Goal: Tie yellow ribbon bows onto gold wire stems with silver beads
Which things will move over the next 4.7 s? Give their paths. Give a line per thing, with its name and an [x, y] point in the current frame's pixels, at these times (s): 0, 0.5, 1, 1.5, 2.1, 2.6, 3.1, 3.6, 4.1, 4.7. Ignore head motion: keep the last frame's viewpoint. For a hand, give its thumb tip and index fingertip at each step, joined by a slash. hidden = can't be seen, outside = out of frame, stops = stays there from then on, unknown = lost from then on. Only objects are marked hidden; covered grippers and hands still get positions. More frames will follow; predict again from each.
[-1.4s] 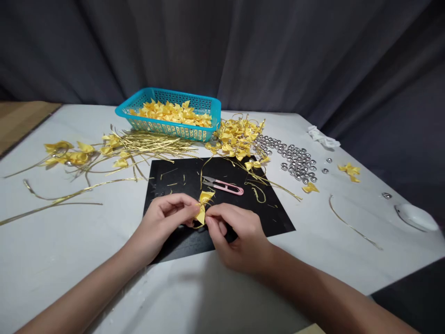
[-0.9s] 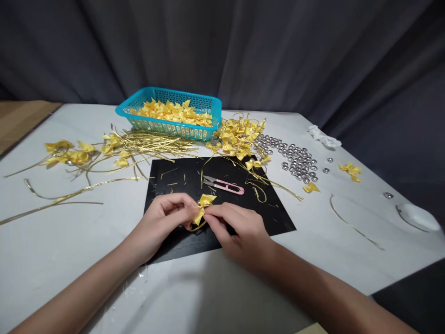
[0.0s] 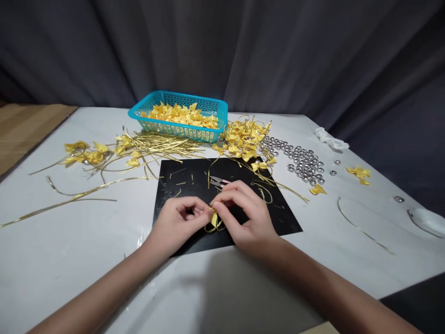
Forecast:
yellow ribbon bow: [214, 218] [213, 218] [216, 208] [215, 208] [215, 207] [212, 204] [212, 202] stops
gold wire stem: [215, 229] [210, 228] [222, 210] [229, 200] [235, 198] [231, 207] [228, 213] [225, 212] [219, 213] [233, 197]
left hand: [213, 213]/[210, 221] [212, 212]/[206, 220] [212, 215]/[210, 220] [211, 214]/[209, 220] [210, 214]/[209, 219] [211, 208]/[208, 215] [211, 205]/[207, 214] [212, 202]/[210, 209] [213, 203]/[213, 207] [211, 202]/[209, 206]
right hand: [218, 204]/[215, 210] [217, 208]/[205, 210] [237, 193]/[226, 202] [262, 178]/[247, 189] [299, 160]/[280, 166] [261, 176]/[267, 196] [256, 207]/[276, 227] [230, 192]/[217, 198] [221, 205]/[208, 208] [276, 173]/[262, 169]

